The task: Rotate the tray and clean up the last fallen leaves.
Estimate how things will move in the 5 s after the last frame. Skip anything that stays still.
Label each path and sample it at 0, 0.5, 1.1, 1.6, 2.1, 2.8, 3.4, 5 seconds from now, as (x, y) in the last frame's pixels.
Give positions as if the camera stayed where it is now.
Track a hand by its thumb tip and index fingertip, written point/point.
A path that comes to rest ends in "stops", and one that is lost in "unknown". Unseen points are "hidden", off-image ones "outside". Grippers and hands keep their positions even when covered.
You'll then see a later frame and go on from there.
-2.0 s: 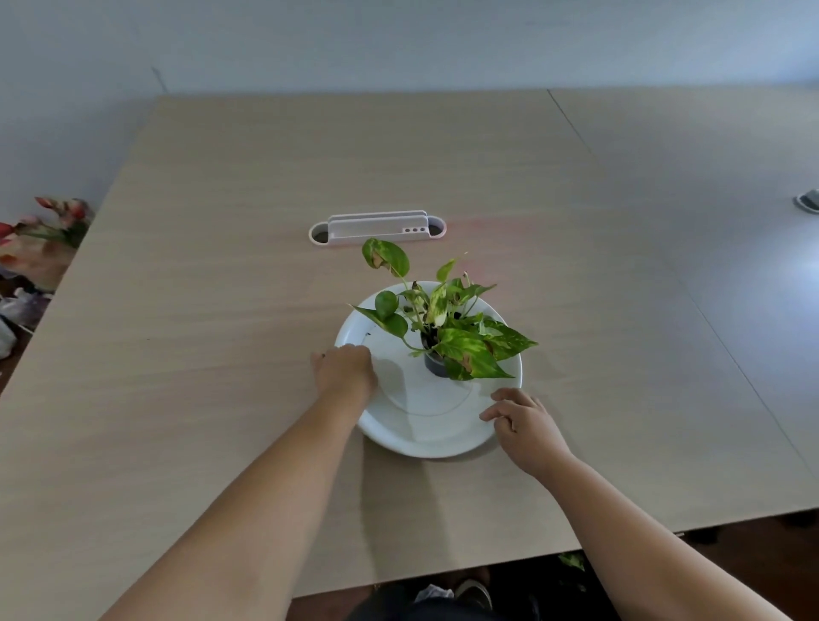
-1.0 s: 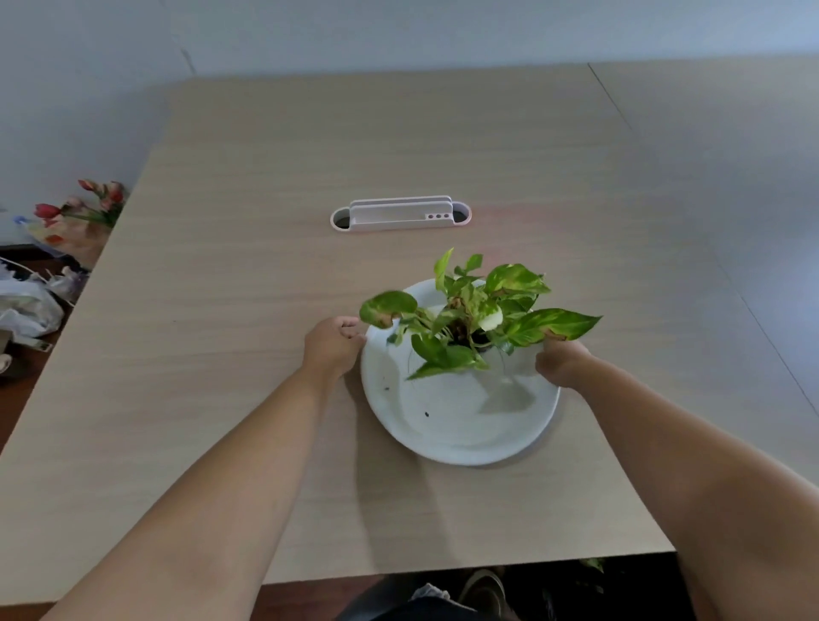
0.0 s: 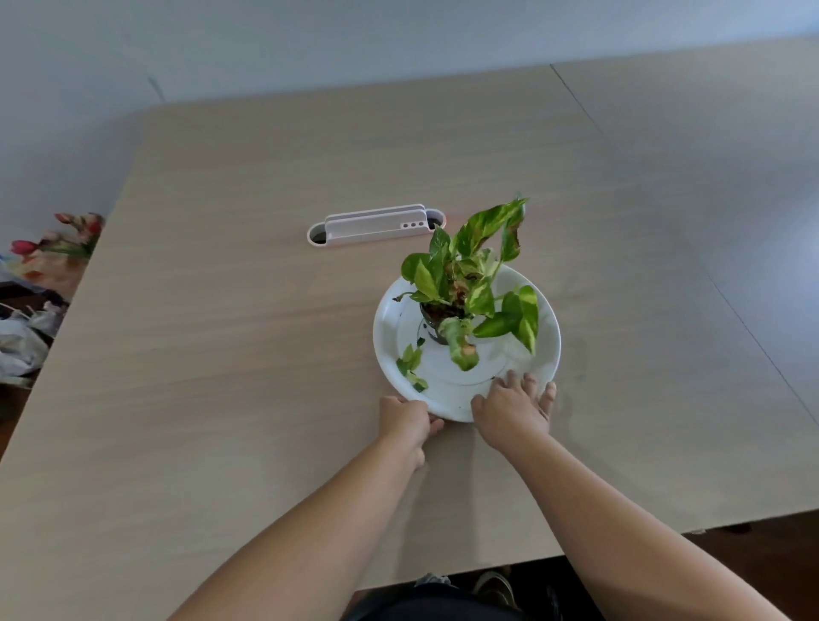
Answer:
bunch of loose green leaves: (411, 366) (419, 372) (426, 381) (432, 394) (439, 401) (437, 404) (434, 402) hidden
left hand: (421, 407)/(418, 397) (406, 377)/(400, 337) (413, 350)/(417, 342) (416, 374)/(427, 377) (419, 385)/(430, 388) (439, 402)/(424, 384) (431, 393)/(420, 383) (407, 393)/(416, 389)
right hand: (485, 392)/(501, 383) (492, 397)/(489, 375) (490, 402)/(479, 386) (497, 400)/(486, 376) (482, 400)/(467, 387) (477, 395)/(454, 388) (476, 395)/(457, 383) (490, 404)/(482, 410)

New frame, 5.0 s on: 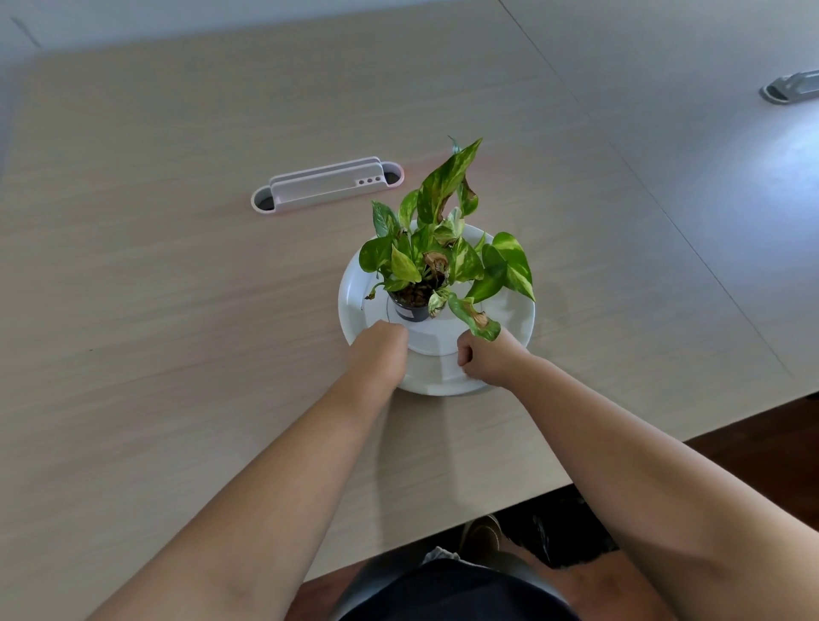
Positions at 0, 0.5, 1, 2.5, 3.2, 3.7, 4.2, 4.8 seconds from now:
bunch of loose green leaves: hidden hidden hidden (591, 452) (564, 479) stops
left hand: (388, 360)/(395, 355) (401, 357)/(406, 356) (388, 352)/(397, 354) (687, 496)/(688, 489) (727, 504)/(740, 500) (635, 398)/(640, 392) (469, 351)/(471, 345) (470, 351)/(468, 349)
right hand: (473, 360)/(466, 366) (488, 349)/(492, 345) (474, 353)/(470, 345) (710, 491)/(732, 490) (748, 507)/(743, 491) (645, 399)/(642, 395) (519, 355)/(511, 357) (489, 351)/(494, 352)

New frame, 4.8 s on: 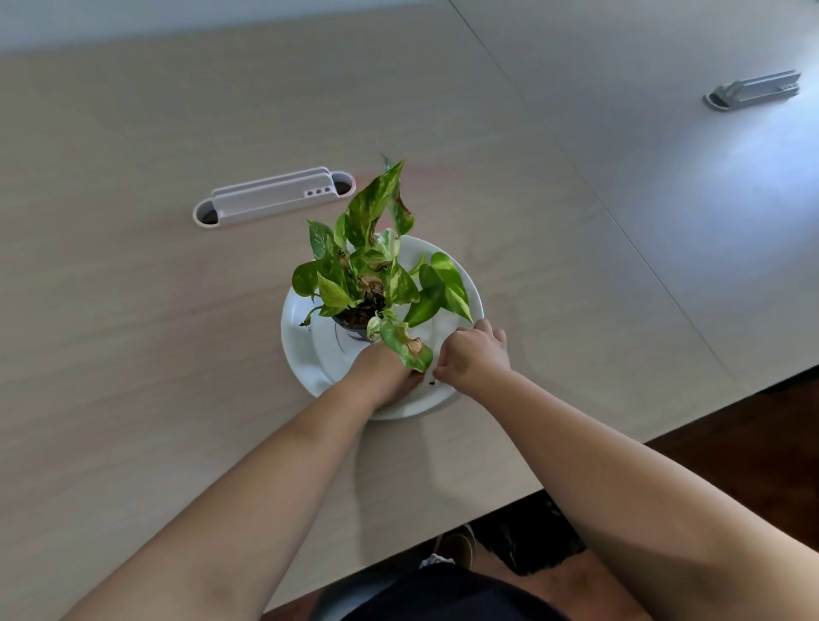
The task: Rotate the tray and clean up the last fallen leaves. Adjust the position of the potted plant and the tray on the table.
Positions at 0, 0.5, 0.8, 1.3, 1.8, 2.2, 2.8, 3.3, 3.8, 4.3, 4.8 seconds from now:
left hand: (418, 367)/(418, 364) (398, 369)/(397, 366) (396, 372)/(393, 374) (401, 371)/(397, 373) (402, 371)/(399, 370) (402, 373)/(398, 376) (570, 444)/(564, 442) (654, 501)/(652, 500) (657, 497)/(649, 494) (511, 403)/(497, 419) (316, 399)/(317, 400)
right hand: (438, 365)/(445, 366) (440, 365)/(435, 358) (429, 372)/(438, 362) (437, 360)/(431, 351) (430, 367)/(427, 356) (438, 351)/(449, 355) (583, 431)/(585, 439) (674, 504)/(680, 512) (705, 510)/(684, 493) (578, 397)/(557, 392) (461, 383)/(455, 389)

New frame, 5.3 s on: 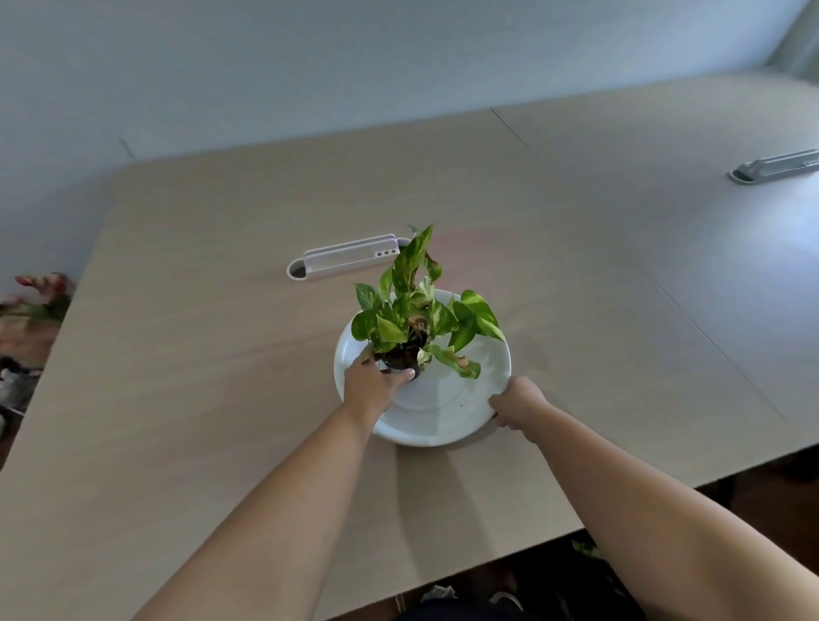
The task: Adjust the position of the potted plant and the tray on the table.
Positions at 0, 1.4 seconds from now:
white round tray: (422, 369) (381, 325)
potted green plant: (413, 321) (375, 274)
left hand: (412, 371)/(393, 347) (372, 384)/(360, 373)
right hand: (502, 404)/(493, 410) (450, 328)/(455, 307)

